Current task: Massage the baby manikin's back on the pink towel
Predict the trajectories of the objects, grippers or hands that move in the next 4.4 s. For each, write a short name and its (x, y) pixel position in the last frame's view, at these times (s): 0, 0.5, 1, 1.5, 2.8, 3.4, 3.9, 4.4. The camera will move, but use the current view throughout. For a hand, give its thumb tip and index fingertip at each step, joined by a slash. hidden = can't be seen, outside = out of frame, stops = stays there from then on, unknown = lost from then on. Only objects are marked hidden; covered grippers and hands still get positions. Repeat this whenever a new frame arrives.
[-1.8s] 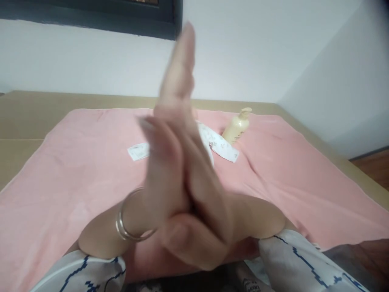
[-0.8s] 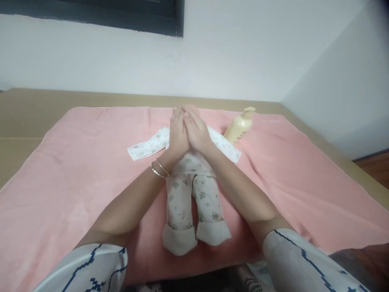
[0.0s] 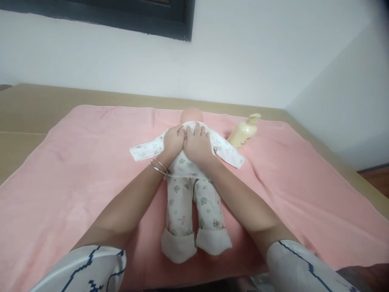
left hand: (182, 130)/(187, 131) (179, 129)/(184, 128) (178, 128)/(183, 132) (176, 130)/(182, 131) (191, 141)/(191, 142) (187, 131)/(185, 137) (186, 134)/(185, 140) (186, 131)/(185, 129)
right hand: (187, 137)/(188, 126) (190, 135)/(196, 126) (193, 131)/(190, 123) (183, 142)/(178, 130) (193, 130)/(201, 125) (193, 133)/(196, 138) (193, 130)/(197, 129) (191, 137)/(194, 135)

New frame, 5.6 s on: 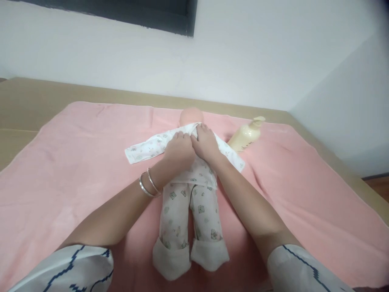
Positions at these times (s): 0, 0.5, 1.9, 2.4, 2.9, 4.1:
left hand: (188, 145)/(192, 145) (186, 132)/(186, 134) (183, 132)/(184, 127) (186, 133)/(186, 128) (184, 144)/(188, 149) (185, 139)/(186, 146)
right hand: (193, 134)/(196, 128) (189, 143)/(196, 141) (192, 140)/(197, 134) (190, 137)/(195, 126) (192, 136)/(194, 128) (193, 135)/(196, 135)

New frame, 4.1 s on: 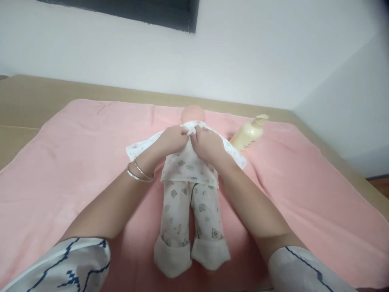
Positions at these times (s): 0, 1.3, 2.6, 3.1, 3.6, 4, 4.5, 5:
left hand: (186, 137)/(187, 144) (187, 133)/(188, 127) (189, 136)/(190, 134) (186, 140)/(185, 142) (188, 133)/(189, 142) (189, 131)/(189, 133) (188, 138)/(187, 144) (188, 134)/(186, 137)
right hand: (194, 133)/(196, 134) (194, 134)/(198, 124) (193, 139)/(196, 127) (194, 133)/(200, 127) (193, 135)/(199, 139) (194, 136)/(198, 140) (196, 131)/(198, 130) (195, 135)/(198, 139)

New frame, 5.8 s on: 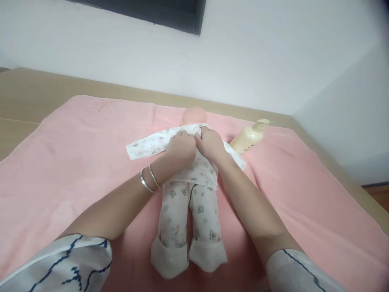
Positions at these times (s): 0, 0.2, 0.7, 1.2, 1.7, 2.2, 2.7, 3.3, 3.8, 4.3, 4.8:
left hand: (189, 147)/(191, 146) (190, 142)/(192, 145) (189, 135)/(188, 126) (190, 135)/(190, 127) (189, 135)/(188, 126) (188, 133)/(188, 126) (188, 132)/(189, 126) (188, 133)/(189, 127) (187, 134)/(189, 127) (188, 133)/(189, 127) (183, 127)/(188, 126)
right hand: (197, 133)/(199, 134) (197, 133)/(199, 133) (197, 133)/(200, 132) (196, 137)/(199, 143) (198, 133)/(195, 132) (196, 135)/(193, 126) (194, 135)/(189, 130) (195, 134)/(192, 123) (192, 137)/(189, 129) (193, 136)/(188, 130) (189, 137)/(188, 128)

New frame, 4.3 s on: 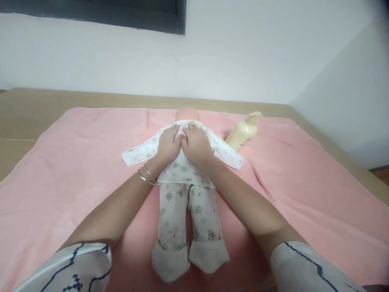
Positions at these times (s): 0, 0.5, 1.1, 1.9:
left hand: (181, 134)/(183, 128) (175, 129)/(181, 127) (209, 104)/(228, 110) (195, 101)/(218, 104)
right hand: (185, 137)/(182, 131) (182, 138)/(181, 129) (244, 96)/(243, 81) (238, 106)/(235, 115)

